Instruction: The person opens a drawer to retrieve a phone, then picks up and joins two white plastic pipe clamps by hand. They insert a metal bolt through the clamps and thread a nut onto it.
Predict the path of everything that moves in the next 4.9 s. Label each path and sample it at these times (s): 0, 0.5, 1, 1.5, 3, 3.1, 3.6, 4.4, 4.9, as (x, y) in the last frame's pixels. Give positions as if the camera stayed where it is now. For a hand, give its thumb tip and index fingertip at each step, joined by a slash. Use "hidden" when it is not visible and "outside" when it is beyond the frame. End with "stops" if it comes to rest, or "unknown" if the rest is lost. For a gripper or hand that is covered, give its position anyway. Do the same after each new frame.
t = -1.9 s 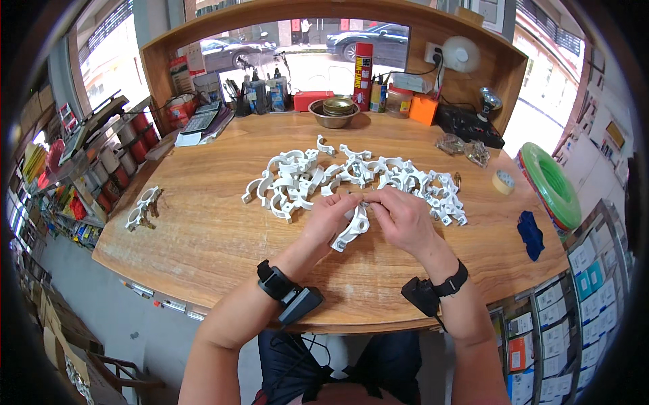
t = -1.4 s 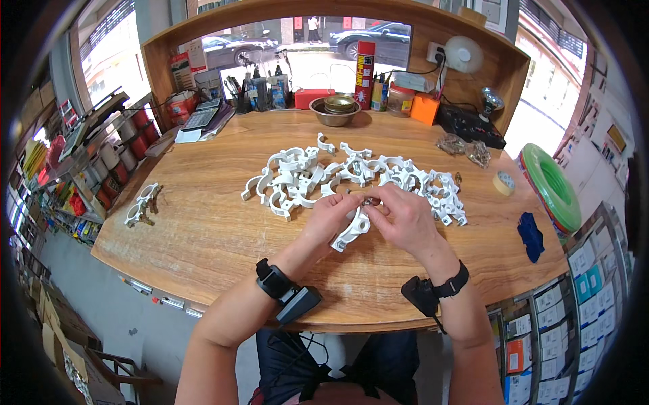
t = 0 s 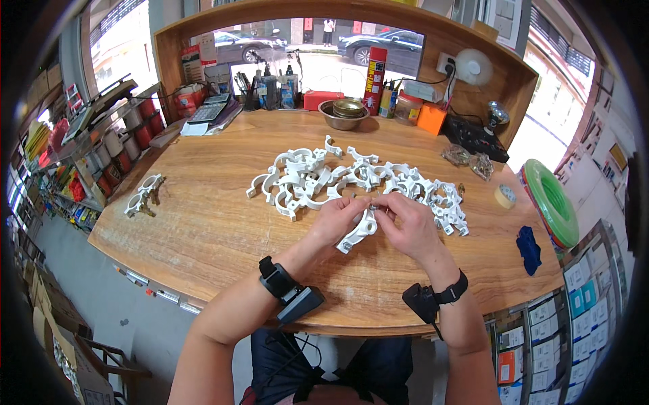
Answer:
white plastic pipe clamp ring: (359, 230) (359, 231) (360, 229) (357, 233) (363, 219) (363, 218) (371, 222) (364, 219) (365, 219)
left hand: (362, 199)/(367, 212) (362, 200)/(367, 213) (362, 198)/(368, 212) (365, 200)/(363, 217) (359, 189)/(360, 193) (360, 192)/(361, 195) (368, 200)/(367, 198) stops
right hand: (374, 213)/(379, 203) (376, 214)/(379, 204) (377, 212)/(379, 202) (379, 216)/(374, 206) (375, 199)/(380, 195) (376, 201)/(379, 198) stops

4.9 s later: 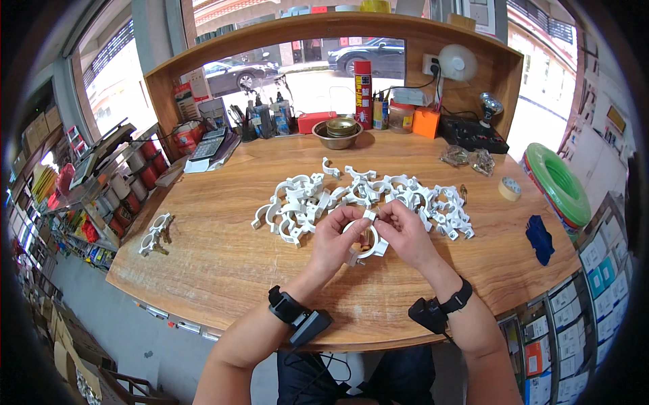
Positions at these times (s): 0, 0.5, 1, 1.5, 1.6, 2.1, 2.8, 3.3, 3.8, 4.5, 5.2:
white plastic pipe clamp ring: (365, 238) (365, 237) (363, 235) (360, 235) (361, 234) (324, 213) (338, 225) (344, 222) (341, 222) (324, 228) (321, 231)
brass expansion bolt: (365, 241) (365, 241) (365, 241) (365, 241) (365, 241) (365, 241) (367, 235) (368, 232) (371, 230) (351, 228) (344, 236)
left hand: (364, 221)/(364, 216) (364, 220)/(363, 217) (361, 218)/(360, 215) (360, 215)/(360, 212) (361, 215)/(359, 212) (318, 189)/(333, 188) (326, 192)/(342, 209) (337, 193)/(347, 204) (342, 202)/(354, 199) (333, 215)/(340, 208) (329, 222)/(339, 215)
right hand: (377, 221)/(380, 221) (377, 219)/(378, 221) (376, 217)/(378, 220) (375, 218)/(378, 220) (374, 218)/(377, 219) (371, 237)/(369, 230) (379, 236)/(380, 224) (375, 227)/(380, 208) (383, 219)/(385, 205) (383, 208)/(379, 205) (383, 217)/(379, 217)

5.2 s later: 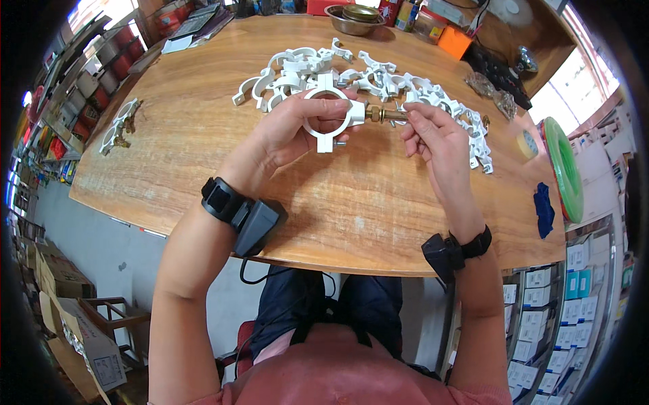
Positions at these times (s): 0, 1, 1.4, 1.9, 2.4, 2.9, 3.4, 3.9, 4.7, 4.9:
right hand: (414, 113)/(405, 113) (408, 114)/(400, 124) (412, 109)/(400, 126) (412, 108)/(399, 122) (409, 111)/(397, 119) (408, 113)/(396, 122) (402, 118)/(393, 125) (403, 113)/(393, 128) stops

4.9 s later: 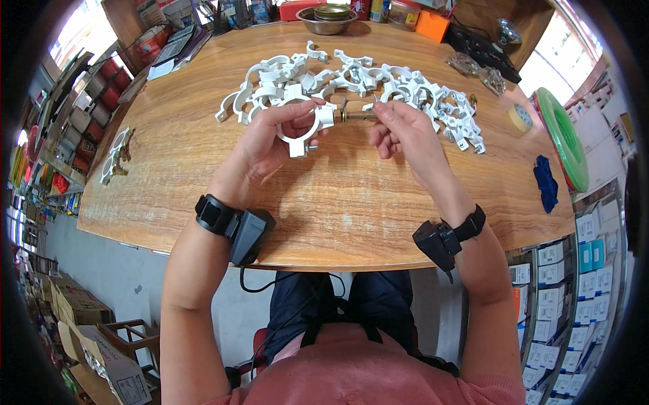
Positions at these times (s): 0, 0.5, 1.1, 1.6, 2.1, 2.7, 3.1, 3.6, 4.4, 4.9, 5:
white plastic pipe clamp ring: (299, 122) (297, 121) (305, 129) (303, 128) (354, 43) (242, 62) (114, 163) (122, 169) (115, 160) (123, 147) (123, 149)
brass expansion bolt: (355, 116) (349, 116) (350, 123) (351, 121) (388, 85) (257, 96) hidden hidden hidden (141, 152) (140, 152)
left hand: (307, 102)/(322, 103) (306, 103)/(323, 105) (299, 105)/(311, 108) (301, 105)/(312, 110) (327, 93)/(347, 103) (268, 87)/(280, 99) (117, 172)/(122, 180) (129, 174)/(133, 181) (134, 159)/(136, 167) (138, 141)/(142, 158) (148, 134)/(147, 155)
right hand: (376, 105)/(369, 124) (373, 107)/(367, 128) (369, 113)/(370, 142) (371, 111)/(378, 143) (405, 92)/(383, 109) (355, 118)/(340, 120) (329, 137)/(322, 144) (340, 140)/(336, 149) (356, 140)/(348, 142) (417, 89)/(404, 96) (435, 80)/(421, 87)

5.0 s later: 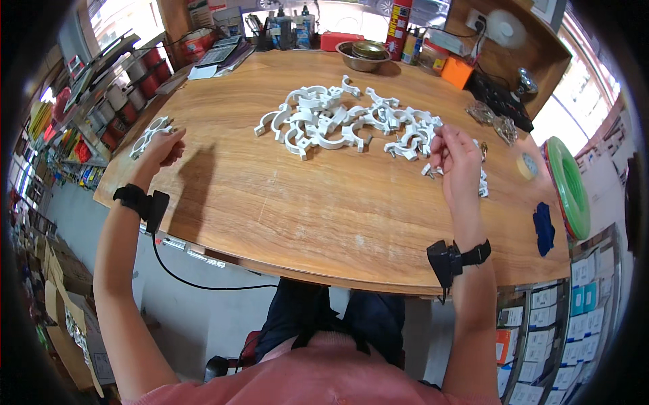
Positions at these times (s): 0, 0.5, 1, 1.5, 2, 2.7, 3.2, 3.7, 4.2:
white plastic pipe clamp half: (400, 151) (400, 151) (397, 152) (397, 153) (395, 158) (387, 186) (383, 165) stops
left hand: (186, 130)/(181, 149) (378, 158)/(372, 151) (387, 151)/(380, 148) (381, 146)/(375, 152) (390, 146)/(389, 112) (375, 147)/(375, 138) (227, 234)/(222, 238) (232, 268)/(228, 259) (246, 271)/(244, 269)
right hand: (447, 128)/(435, 133) (435, 128)/(429, 136) (411, 147)/(413, 152) (404, 160)/(404, 142) (405, 146)/(395, 143) (393, 171)/(388, 175) (447, 228)/(461, 234) (479, 258)/(483, 266) (459, 263)/(464, 271)

